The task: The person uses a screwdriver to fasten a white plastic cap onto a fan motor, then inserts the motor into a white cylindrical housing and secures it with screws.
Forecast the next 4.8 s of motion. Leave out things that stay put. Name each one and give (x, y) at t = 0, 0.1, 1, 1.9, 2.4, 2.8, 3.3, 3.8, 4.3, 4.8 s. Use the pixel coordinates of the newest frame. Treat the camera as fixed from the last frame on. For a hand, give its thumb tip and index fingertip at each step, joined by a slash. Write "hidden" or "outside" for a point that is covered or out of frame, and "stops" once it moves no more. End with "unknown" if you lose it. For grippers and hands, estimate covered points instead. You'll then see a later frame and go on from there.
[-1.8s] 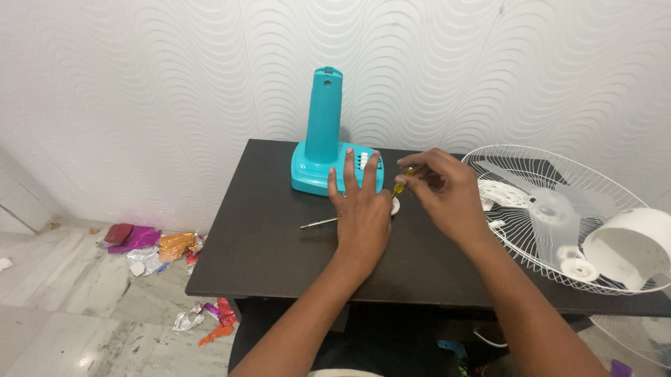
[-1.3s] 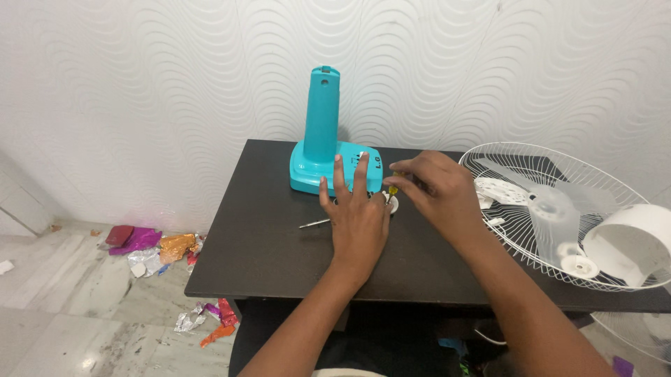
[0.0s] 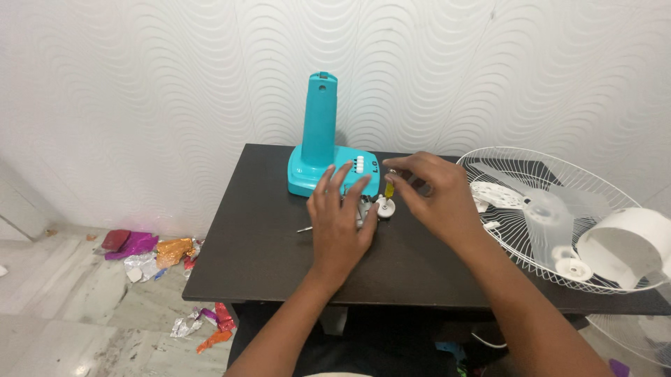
left hand: (377, 208)/(368, 177) (374, 214)/(336, 165) (359, 243)/(345, 193) (358, 244)/(345, 193) stops
right hand: (390, 180)/(388, 164) (386, 185)/(394, 172) (401, 178)/(399, 163) (392, 183)/(392, 168) (390, 173)/(399, 165) (401, 188)/(399, 172) (388, 175)/(403, 163) (390, 183)/(417, 183) (397, 189)/(395, 172) (410, 180)/(410, 174)

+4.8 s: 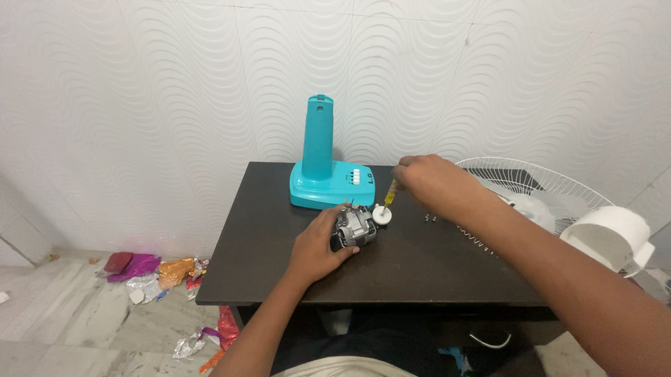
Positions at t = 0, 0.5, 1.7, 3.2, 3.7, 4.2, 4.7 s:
yellow-handled screwdriver: (391, 195) hidden hidden (407, 218) (395, 226) hidden hidden
left hand: (357, 252)/(344, 205) (370, 243)/(341, 205) (369, 243)/(347, 205) (368, 263)/(358, 224) (368, 262)/(354, 222) (374, 261)/(350, 215) (373, 259)/(357, 213)
right hand: (403, 188)/(403, 182) (401, 209)/(393, 205) (405, 208)/(407, 206) (407, 229)/(403, 216) (397, 231)/(395, 223) (404, 225)/(402, 223) (408, 231)/(411, 226)

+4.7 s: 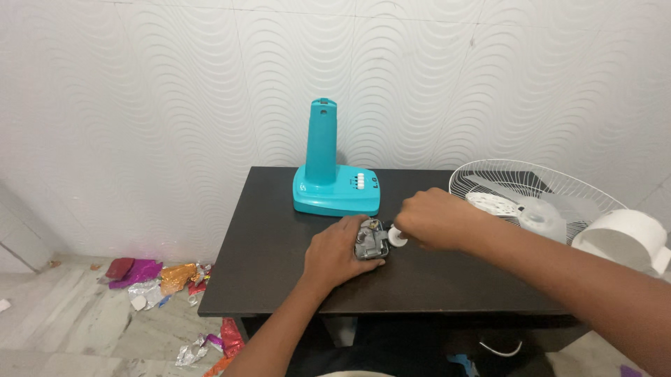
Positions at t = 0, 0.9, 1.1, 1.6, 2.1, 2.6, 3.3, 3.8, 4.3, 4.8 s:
yellow-handled screwdriver: hidden (411, 231) (411, 230) (412, 231) (413, 232) (413, 232) (419, 243) (430, 246) (431, 258) (433, 251)
grey metal fan motor: (370, 240) (374, 237) (374, 237) (375, 236) (373, 237) (377, 239) (387, 244) (388, 243) (380, 243) (371, 239)
left hand: (382, 264)/(364, 216) (384, 261)/(365, 216) (383, 260)/(365, 214) (384, 259)/(367, 212) (386, 258)/(362, 212) (384, 263)/(367, 217) (383, 267)/(378, 221) (384, 267)/(380, 220) (385, 265)/(371, 221) (389, 259)/(363, 220)
right hand: (418, 235)/(421, 230) (412, 234)/(417, 231) (413, 230)/(418, 230) (427, 237)/(422, 227) (422, 236)/(425, 231) (423, 236)/(430, 233) (420, 241)/(438, 243) (428, 239)/(433, 258) (432, 248)/(434, 266) (430, 256)/(434, 243)

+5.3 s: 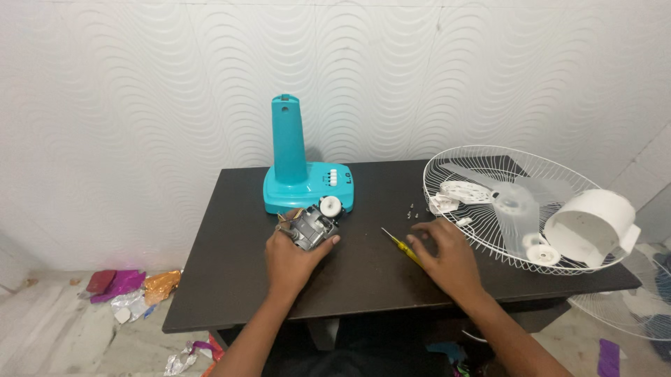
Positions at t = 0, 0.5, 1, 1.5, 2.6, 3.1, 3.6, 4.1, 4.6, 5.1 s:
grey metal fan motor: (310, 227) (328, 233) (324, 232) (323, 233) (321, 236) (330, 240) (352, 230) (352, 232) (350, 236) (348, 238)
white cylindrical motor housing: (590, 227) (584, 225) (586, 224) (546, 167) (228, 206) (234, 209) (243, 211) (246, 215) (258, 223) (257, 226)
left hand: (336, 238)/(302, 212) (349, 251)/(316, 213) (333, 250)/(304, 214) (295, 232)/(293, 214) (200, 216)/(217, 202) (207, 219)/(220, 209) (216, 219)/(226, 207) (228, 224)/(220, 210) (244, 230)/(219, 210) (268, 242)/(245, 206)
right hand: (410, 240)/(414, 230) (572, 237)/(605, 207) (601, 229)/(608, 213) (587, 172)/(594, 161) (306, 241)/(317, 216) (348, 236)/(339, 233) (349, 242)/(357, 208) (342, 255)/(355, 214) (367, 258)/(388, 212) (342, 267)/(346, 211)

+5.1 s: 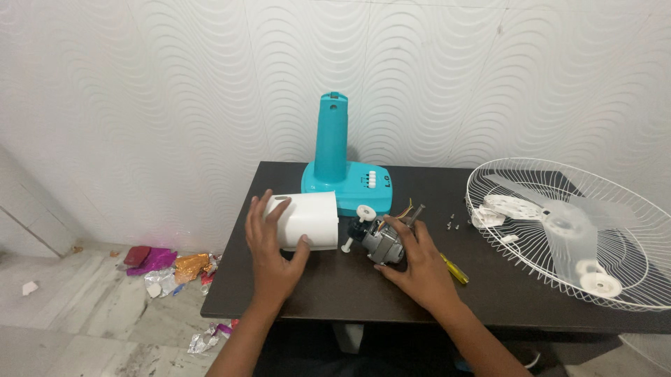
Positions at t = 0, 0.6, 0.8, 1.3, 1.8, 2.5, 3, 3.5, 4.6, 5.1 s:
grey metal fan motor: (383, 242) (388, 243) (390, 233) (409, 241) (416, 208) (421, 233) (409, 233) (411, 226) (392, 230) (352, 228)
white cylindrical motor housing: (300, 221) (302, 229) (306, 228) (311, 231) (311, 231) (311, 231) (328, 225) (346, 233) (353, 241) (347, 252)
left hand: (305, 237)/(287, 200) (321, 239)/(294, 218) (331, 243)/(305, 203) (399, 269)/(409, 211) (422, 232)/(403, 191) (347, 221)/(335, 182) (326, 244)/(304, 201) (344, 270)/(315, 216) (351, 282)/(339, 225) (353, 291)/(346, 227)
right hand: (375, 270)/(385, 215) (394, 250)/(396, 230) (411, 224)/(390, 233) (425, 219)/(396, 248) (469, 241)/(512, 200) (429, 235)/(433, 206) (419, 235)/(423, 208) (414, 245)/(420, 199) (385, 259)/(382, 208) (343, 254)/(322, 204)

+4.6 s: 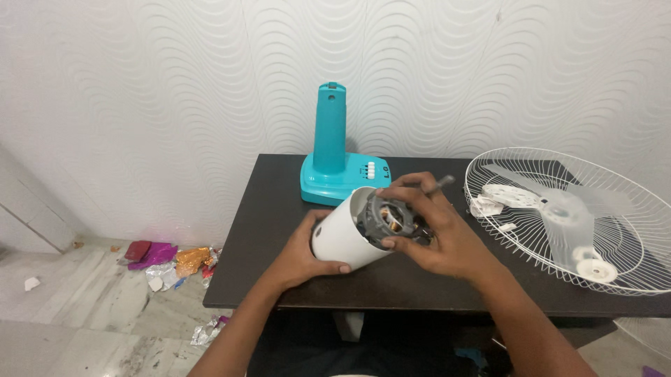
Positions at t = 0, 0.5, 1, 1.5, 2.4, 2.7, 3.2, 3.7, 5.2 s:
grey metal fan motor: (390, 220) (350, 218) (347, 228) (369, 225) (394, 229) (397, 230) (405, 226) (412, 221) (406, 224)
white cylindrical motor housing: (351, 231) (346, 243) (346, 238) (347, 229) (351, 234) (353, 235) (361, 237) (367, 233) (367, 231)
left hand: (350, 272)/(337, 216) (352, 281)/(345, 218) (354, 273)/(336, 206) (353, 270)/(334, 204) (353, 271)/(337, 208) (354, 273)/(338, 209) (358, 275)/(346, 210) (364, 270)/(347, 210) (361, 266)/(348, 207)
right hand: (384, 248)/(381, 198) (342, 244)/(320, 195) (348, 214)/(325, 196) (373, 228)/(367, 215) (400, 228)/(393, 227) (404, 225)/(397, 226) (408, 219)/(400, 221) (409, 215)/(399, 215) (415, 215)/(400, 220)

